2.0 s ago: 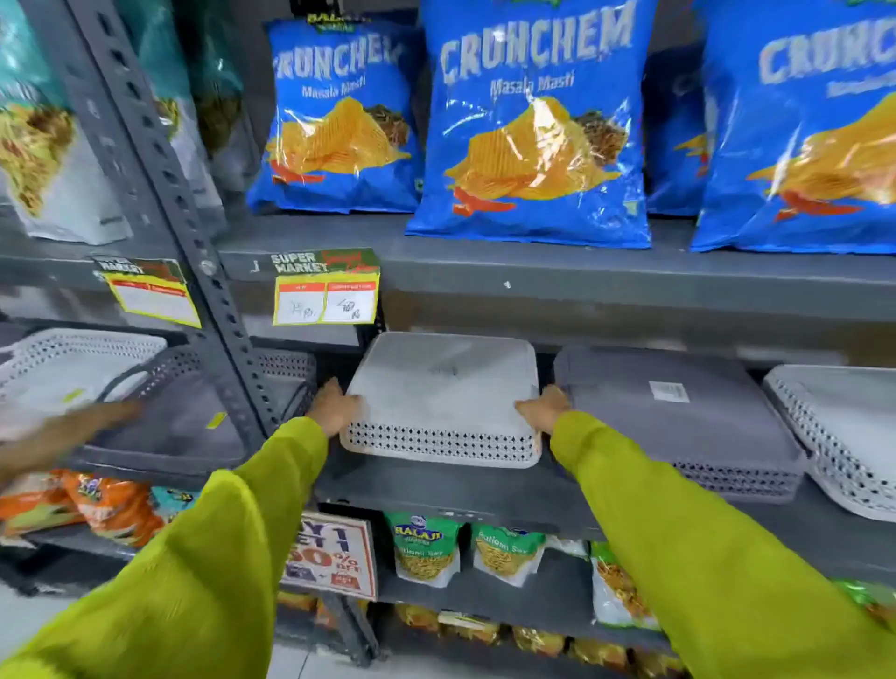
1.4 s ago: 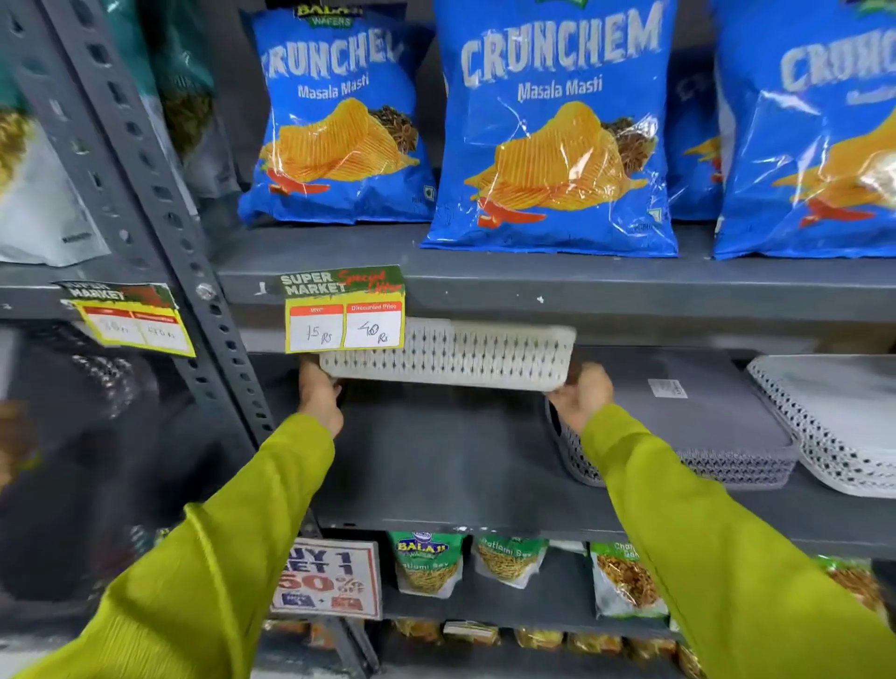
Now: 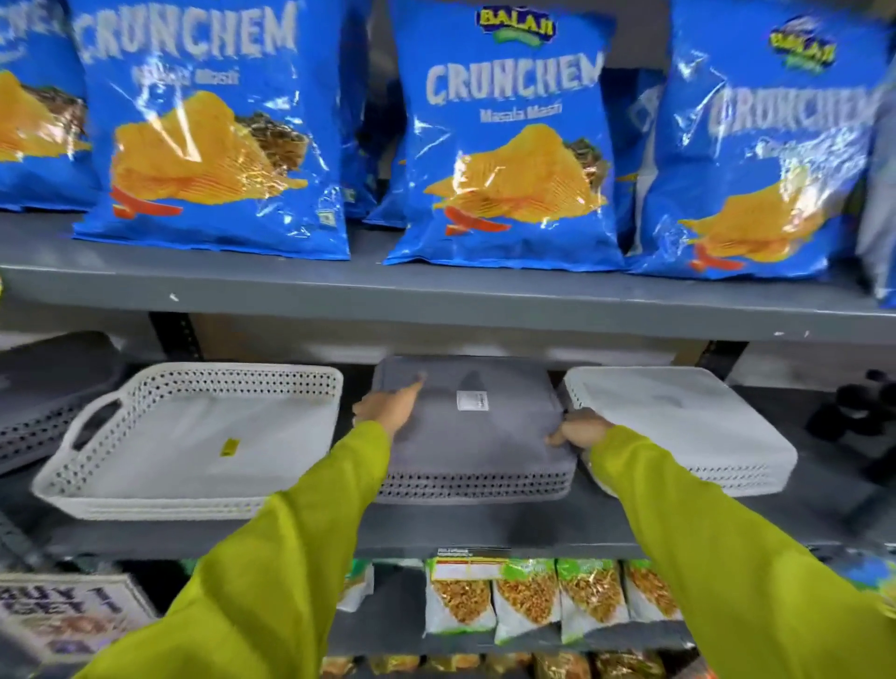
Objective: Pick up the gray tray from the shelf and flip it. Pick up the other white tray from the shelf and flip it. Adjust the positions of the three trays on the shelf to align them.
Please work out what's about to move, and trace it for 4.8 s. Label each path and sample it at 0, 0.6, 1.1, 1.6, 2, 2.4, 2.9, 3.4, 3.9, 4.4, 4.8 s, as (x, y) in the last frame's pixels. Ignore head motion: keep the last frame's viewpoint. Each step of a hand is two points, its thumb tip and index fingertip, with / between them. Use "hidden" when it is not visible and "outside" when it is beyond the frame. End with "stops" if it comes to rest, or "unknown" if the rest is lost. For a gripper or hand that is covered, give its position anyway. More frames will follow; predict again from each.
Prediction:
gray perforated plastic tray: (473, 426) (461, 428) (458, 440) stops
white perforated plastic tray: (678, 426) (678, 426) (678, 426) (641, 437) (647, 396) (661, 432) (669, 440) stops
left hand: (425, 371)/(381, 388) (367, 412)/(376, 418) (459, 423)/(458, 399) (641, 436)/(605, 417) (618, 388)/(595, 356) (614, 438)/(593, 422) (575, 416)/(581, 410) (371, 463)/(329, 448) (347, 466)/(333, 441) (349, 467)/(344, 437) (351, 462)/(341, 442)
right hand: (545, 451)/(551, 440) (560, 395)/(542, 402) (634, 396)/(640, 393) (758, 463)/(781, 428) (789, 395)/(773, 384) (779, 404)/(764, 411) (755, 419)/(773, 405) (547, 470)/(575, 437) (564, 465)/(578, 456) (567, 466)/(578, 459) (566, 455)/(576, 446)

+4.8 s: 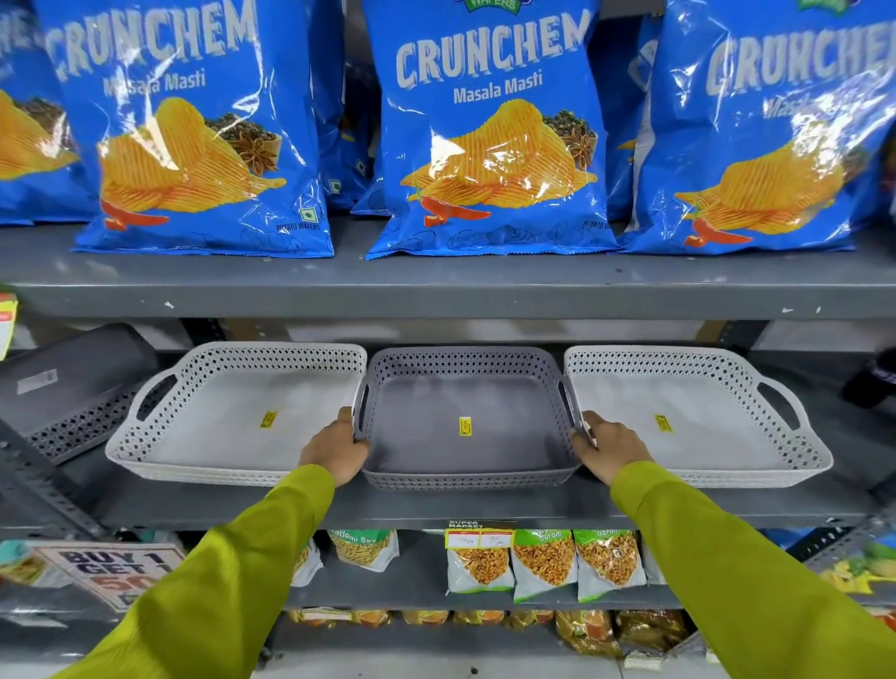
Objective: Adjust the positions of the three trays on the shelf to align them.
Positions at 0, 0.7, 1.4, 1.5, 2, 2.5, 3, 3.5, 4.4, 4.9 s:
white perforated plastic tray: (248, 413) (238, 420) (238, 423) (238, 425) (236, 431) (232, 436) (230, 438) (244, 437) (243, 432) (226, 434)
gray perforated plastic tray: (466, 417) (464, 416) (463, 418) (463, 418) (464, 427) (464, 432) (465, 434) (467, 435) (465, 435) (460, 434)
white perforated plastic tray: (687, 416) (688, 423) (689, 423) (689, 424) (690, 429) (694, 434) (695, 435) (656, 434) (653, 433) (690, 435)
left hand: (364, 441)/(354, 422) (359, 440)/(345, 415) (361, 456)/(349, 425) (359, 458)/(348, 427) (356, 469)/(342, 429) (355, 475)/(342, 437) (358, 468)/(341, 442) (348, 456)/(333, 443) (346, 453)/(333, 440) (344, 453)/(329, 434)
right hand: (573, 431)/(586, 421) (575, 435)/(585, 428) (573, 444)/(582, 428) (574, 446)/(582, 429) (575, 455)/(584, 438) (578, 460)/(587, 445) (575, 456)/(591, 448) (580, 452)/(590, 444) stops

